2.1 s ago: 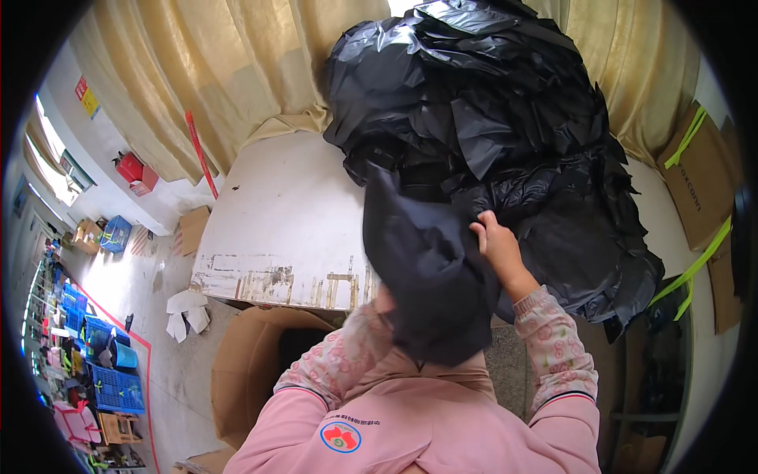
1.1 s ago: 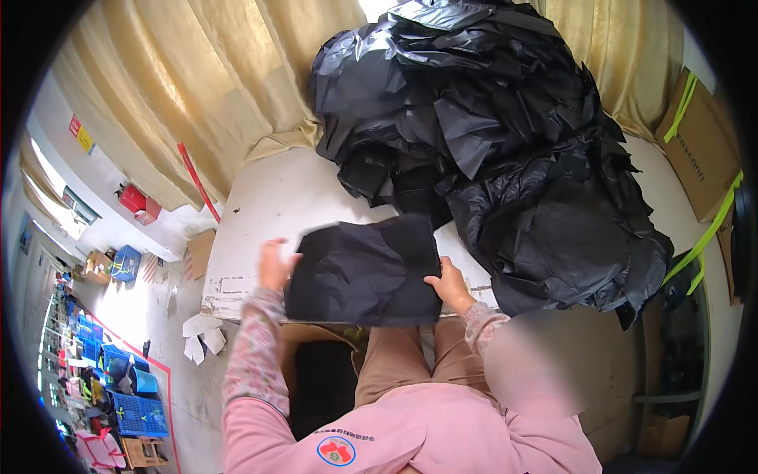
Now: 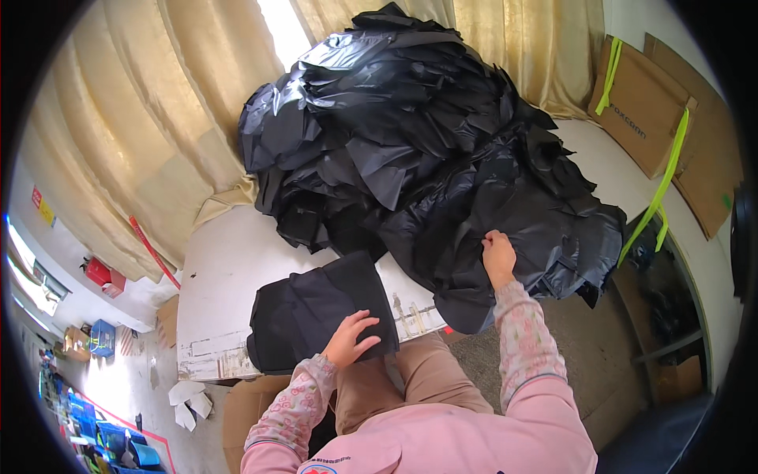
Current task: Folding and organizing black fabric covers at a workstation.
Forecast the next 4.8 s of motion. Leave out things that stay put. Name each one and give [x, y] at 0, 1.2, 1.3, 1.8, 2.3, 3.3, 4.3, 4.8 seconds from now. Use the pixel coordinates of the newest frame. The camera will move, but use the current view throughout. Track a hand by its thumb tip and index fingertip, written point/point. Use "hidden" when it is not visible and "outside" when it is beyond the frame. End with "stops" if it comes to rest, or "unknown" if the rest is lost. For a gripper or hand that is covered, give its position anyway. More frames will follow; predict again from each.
black fabric cover with mesh ends: [521, 239] [364, 301] [359, 322] [400, 333] [342, 325] [365, 244] [354, 260] [291, 296]
left hand: [378, 342]/[378, 322] [359, 260]/[364, 237] [359, 260]/[368, 242] [358, 374]/[407, 334] [339, 276]/[362, 267] [364, 354]/[384, 332] [256, 301]/[264, 289] [211, 302]/[202, 296]
right hand: [485, 244]/[490, 240] [457, 264]/[426, 251] [449, 271]/[420, 263] [430, 259]/[428, 248] [379, 307]/[375, 273] [432, 163]/[416, 167] [469, 242]/[465, 232] [376, 296]/[381, 274]

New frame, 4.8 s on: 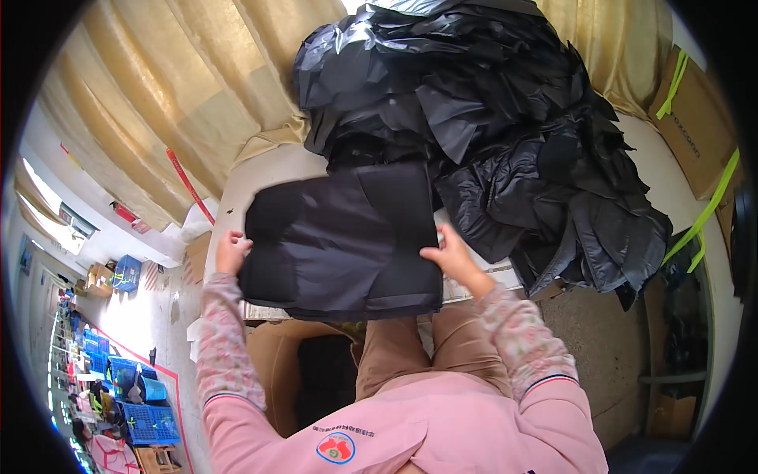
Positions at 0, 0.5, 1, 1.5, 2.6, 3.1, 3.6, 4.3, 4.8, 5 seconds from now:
black fabric cover with mesh ends: [341, 243] [360, 265] stops
black fabric cover with mesh ends: hidden hidden hidden hidden [487, 221] [507, 240] [470, 278] [465, 289] [495, 284] [496, 306]
left hand: [255, 241]/[247, 234] [421, 330]/[430, 292] [420, 321]/[424, 284] [412, 314]/[414, 284] [450, 268]/[454, 254] [422, 237]/[398, 190] [428, 216]/[434, 190] [436, 241]/[448, 233] [462, 272]/[474, 263] [455, 326]/[490, 319]
right hand: [429, 255]/[437, 234] [420, 244]/[432, 238] [575, 210]/[586, 200] [598, 198]/[605, 194] [517, 223]/[539, 180] [554, 221]/[549, 215] [501, 257]/[520, 207] [531, 235]/[526, 229] [548, 229]/[547, 211] [536, 206]/[537, 187]

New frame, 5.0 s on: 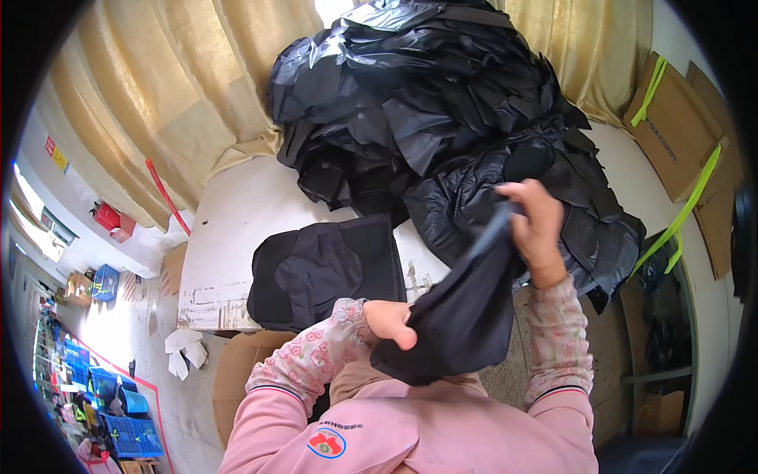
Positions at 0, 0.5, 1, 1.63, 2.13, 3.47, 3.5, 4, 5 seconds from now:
black fabric cover with mesh ends: [456, 314] [413, 282] [402, 289] [405, 278] [434, 245] [371, 274] [378, 270] [395, 229] [331, 273]
left hand: [415, 335]/[452, 327] [396, 247]/[425, 245] [368, 238]/[416, 250] [333, 216]/[350, 203] [358, 263]/[365, 244] [250, 253]/[290, 240] [250, 248]/[287, 239] [287, 240]/[295, 238] [383, 337]/[390, 300]
right hand: [496, 214]/[496, 195] [431, 275]/[437, 237] [485, 236]/[492, 214] [448, 285]/[460, 250] [488, 173]/[488, 177] [474, 220]/[478, 218] [482, 218]/[485, 216] [457, 172]/[448, 134] [376, 229]/[383, 229]

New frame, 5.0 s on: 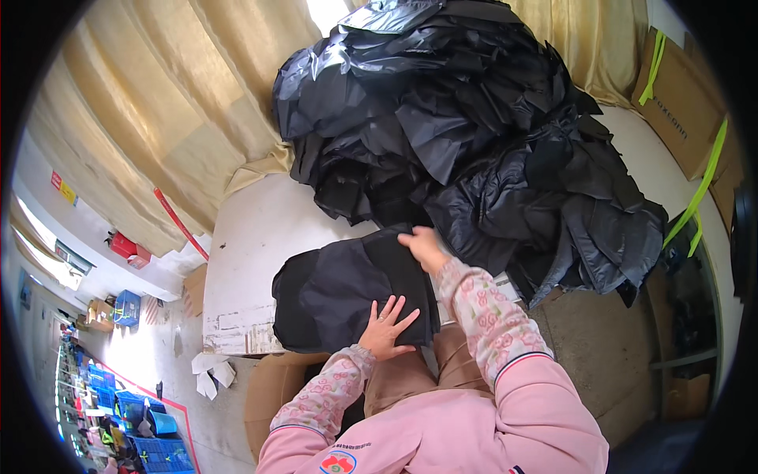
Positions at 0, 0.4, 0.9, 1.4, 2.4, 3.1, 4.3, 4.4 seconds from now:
black fabric cover with mesh ends: hidden hidden hidden [597, 177] [437, 261] [450, 294] [423, 296] [431, 287]
left hand: [410, 350]/[415, 313] [405, 347]/[410, 311] [403, 341]/[401, 305] [408, 345]/[406, 308] [404, 256]/[393, 214] [385, 262]/[394, 238] [373, 259]/[393, 234] [380, 262]/[397, 227]
right hand: [393, 241]/[400, 239] [407, 178]/[403, 182] [424, 246]/[420, 237] [580, 190]/[582, 186] [473, 277]/[464, 235] [506, 224]/[506, 195] [485, 277]/[491, 253] [493, 278]/[499, 254]

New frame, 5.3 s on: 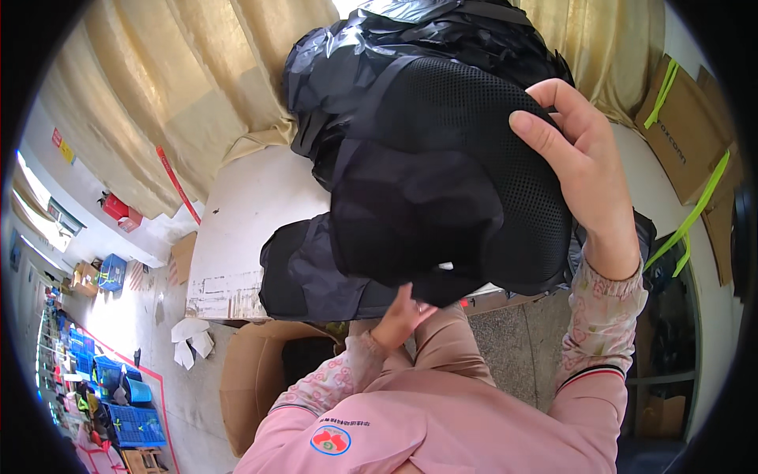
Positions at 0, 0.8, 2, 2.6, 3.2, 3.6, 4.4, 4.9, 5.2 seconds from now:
black fabric cover with mesh ends: [444, 184] [401, 268] [340, 254] [361, 258] stops
black fabric cover with mesh ends: hidden hidden hidden hidden [605, 241] [500, 225] [453, 264] [442, 189] [426, 215]
left hand: [424, 317]/[431, 290] [286, 257]/[315, 237] [397, 330]/[409, 296] [399, 316]/[402, 279] [402, 318]/[398, 279] [428, 245]/[424, 222] [439, 323]/[441, 260] [430, 199]/[433, 185] [416, 195]/[413, 182]
right hand: [515, 123]/[525, 119] [510, 197]/[515, 192] [398, 242]/[409, 238] [408, 265]/[410, 251] [590, 242]/[595, 237] [450, 261]/[454, 252] [499, 295]/[492, 295] [434, 257]/[449, 235] [468, 237]/[470, 238]

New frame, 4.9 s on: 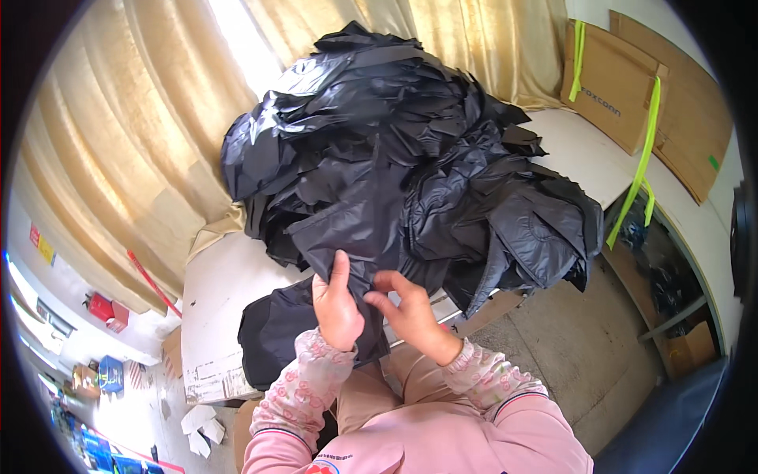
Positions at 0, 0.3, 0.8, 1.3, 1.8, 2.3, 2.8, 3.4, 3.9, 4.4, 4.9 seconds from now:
black fabric cover with mesh ends: [355, 243] [347, 270] [401, 306] [361, 316] [359, 313] [364, 304] [400, 262] [349, 281] [350, 296] [297, 304] [300, 331]
left hand: [341, 257]/[344, 243] [331, 257]/[330, 245] [370, 309]/[378, 296] [340, 321]/[355, 287] [307, 274]/[316, 269] [325, 274]/[333, 259] [325, 324]/[339, 311] [385, 319]/[396, 297] [252, 304]/[261, 292] [206, 315]/[210, 307] [371, 375]/[369, 339]
right hand: [370, 303]/[379, 280] [392, 277]/[395, 278] [433, 234]/[433, 228] [419, 232]/[421, 217] [384, 286]/[385, 273] [400, 289]/[401, 275] [438, 205]/[443, 198] [410, 234]/[417, 232] [457, 232]/[458, 234] [381, 255]/[384, 244] [352, 317]/[364, 309]

